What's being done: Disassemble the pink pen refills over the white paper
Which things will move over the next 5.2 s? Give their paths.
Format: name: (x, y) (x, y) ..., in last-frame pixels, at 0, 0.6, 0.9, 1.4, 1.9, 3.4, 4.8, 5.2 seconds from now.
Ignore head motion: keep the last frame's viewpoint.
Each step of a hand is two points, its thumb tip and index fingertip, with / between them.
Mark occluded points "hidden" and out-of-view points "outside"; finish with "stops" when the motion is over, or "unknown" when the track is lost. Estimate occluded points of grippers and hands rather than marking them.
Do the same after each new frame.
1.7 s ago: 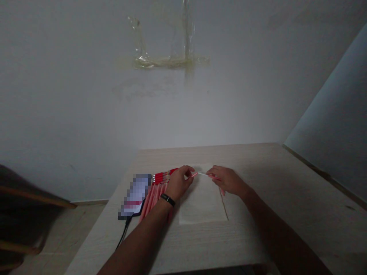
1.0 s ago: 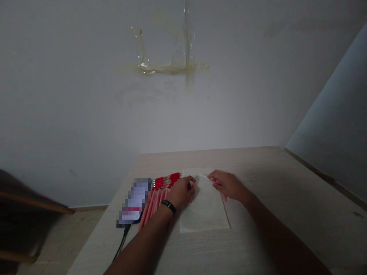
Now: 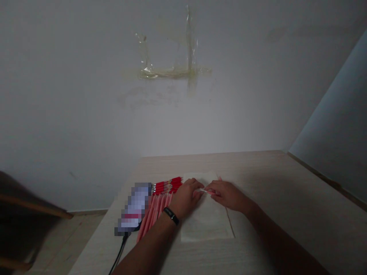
white pen refill: (203, 190) (204, 194) (206, 189) (204, 187) (206, 188) (206, 191) (208, 210) (208, 210)
pink pen lower barrel: (212, 193) (210, 190) (216, 183) (219, 182) (213, 191) stops
left hand: (201, 193)/(205, 189) (201, 197)/(203, 196) (200, 196)/(201, 196) (198, 193)/(199, 193) (197, 194)/(199, 194) (195, 195)/(197, 194) (197, 197)/(195, 190) (195, 195)/(197, 189)
right hand: (212, 196)/(206, 193) (210, 191)/(207, 192) (216, 183)/(213, 184) (217, 184)/(216, 183) (211, 192)/(210, 189) (217, 191)/(217, 191) (216, 202)/(216, 202) (216, 192)/(217, 194)

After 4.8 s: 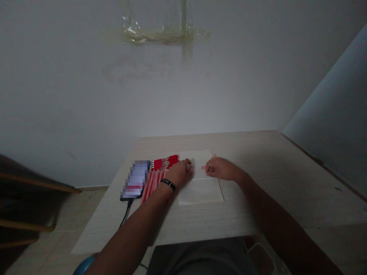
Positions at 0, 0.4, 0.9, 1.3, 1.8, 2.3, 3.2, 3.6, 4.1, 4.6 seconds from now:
left hand: (192, 171)/(191, 165) (190, 169)/(192, 164) (199, 165)/(199, 163) (200, 164)/(198, 158) (200, 162)/(198, 155) (196, 160)/(196, 154) (197, 161)/(197, 156) (196, 168)/(198, 162) (193, 170)/(195, 165) (194, 168)/(195, 165)
right hand: (209, 174)/(209, 174) (209, 166)/(210, 167) (202, 163)/(203, 163) (201, 163)/(203, 162) (199, 171)/(200, 168) (201, 168)/(202, 167) (201, 167)/(202, 166) stops

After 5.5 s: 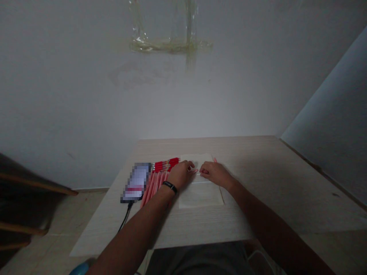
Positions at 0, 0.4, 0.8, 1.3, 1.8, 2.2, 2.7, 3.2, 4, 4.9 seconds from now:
small pink pen plunger: (200, 173) (205, 163) (197, 175) (200, 175) (199, 179) (199, 179) (199, 179) (199, 179) (199, 179) (201, 177)
left hand: (196, 171)/(194, 168) (196, 171)/(193, 168) (191, 170)/(192, 167) (194, 171)/(193, 168) (185, 163)/(185, 164) (180, 156)/(179, 163) (180, 157)/(180, 163) (182, 160)/(182, 161) (185, 162)/(185, 162) (195, 172)/(197, 172)
right hand: (201, 174)/(202, 174) (207, 165)/(204, 164) (198, 178)/(197, 178) (201, 175)/(199, 174) (216, 161)/(215, 162) (218, 157)/(221, 160) (218, 155)/(224, 164) (216, 157)/(221, 164) (214, 161)/(215, 163) (201, 180)/(202, 180)

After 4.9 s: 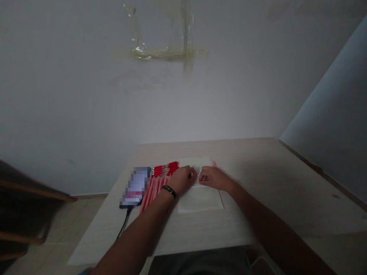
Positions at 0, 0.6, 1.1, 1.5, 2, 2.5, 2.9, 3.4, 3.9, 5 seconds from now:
small pink pen plunger: (201, 181) hidden hidden hidden hidden hidden hidden (205, 184) (203, 183) (204, 167)
right hand: (201, 184)/(201, 184) (207, 175)/(207, 176) (207, 175)/(208, 175) (207, 174)/(208, 175) (207, 175)/(208, 175) (205, 176)/(207, 176) (205, 175)/(207, 176) (207, 175)/(208, 176) (202, 183)/(203, 181) (204, 168)/(205, 167)

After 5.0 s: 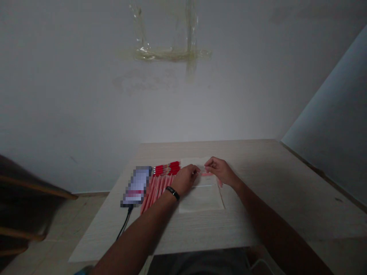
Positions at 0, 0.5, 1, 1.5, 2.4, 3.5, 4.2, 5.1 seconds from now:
pink pen upper barrel with clip: (198, 173) (199, 173) (198, 173) (198, 173) (197, 174) (194, 167) (193, 166) (192, 171)
right hand: (205, 168)/(207, 167) (204, 168)/(206, 167) (203, 169)/(206, 168) (200, 175)/(201, 175) (206, 171)/(205, 171) (207, 171)/(204, 169) (207, 174)/(206, 175) (210, 183)/(209, 183)

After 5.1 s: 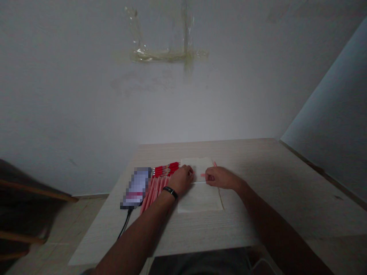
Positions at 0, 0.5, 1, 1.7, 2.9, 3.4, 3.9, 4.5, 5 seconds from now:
white pen refill: (200, 183) (200, 172) (200, 170) (201, 172) (199, 171) (199, 170) (199, 175) (198, 176) (199, 170)
pink pen lower barrel: (204, 175) (204, 175) (204, 175) (204, 175) (207, 174) (211, 165) (207, 172) (206, 174) (209, 169)
left hand: (194, 175)/(193, 175) (193, 175)/(195, 174) (193, 175)/(194, 175) (192, 176)/(194, 175) (193, 175)/(195, 175) (192, 176)/(194, 176) (194, 177)/(197, 177) (200, 180)/(200, 167) (198, 188)/(197, 166)
right hand: (209, 183)/(209, 183) (207, 174)/(207, 171) (209, 180)/(208, 180) (211, 171)/(210, 172) (209, 175)/(209, 175) (215, 166)/(213, 166) (207, 172)/(206, 172) (206, 174)/(204, 173) (209, 170)/(208, 169)

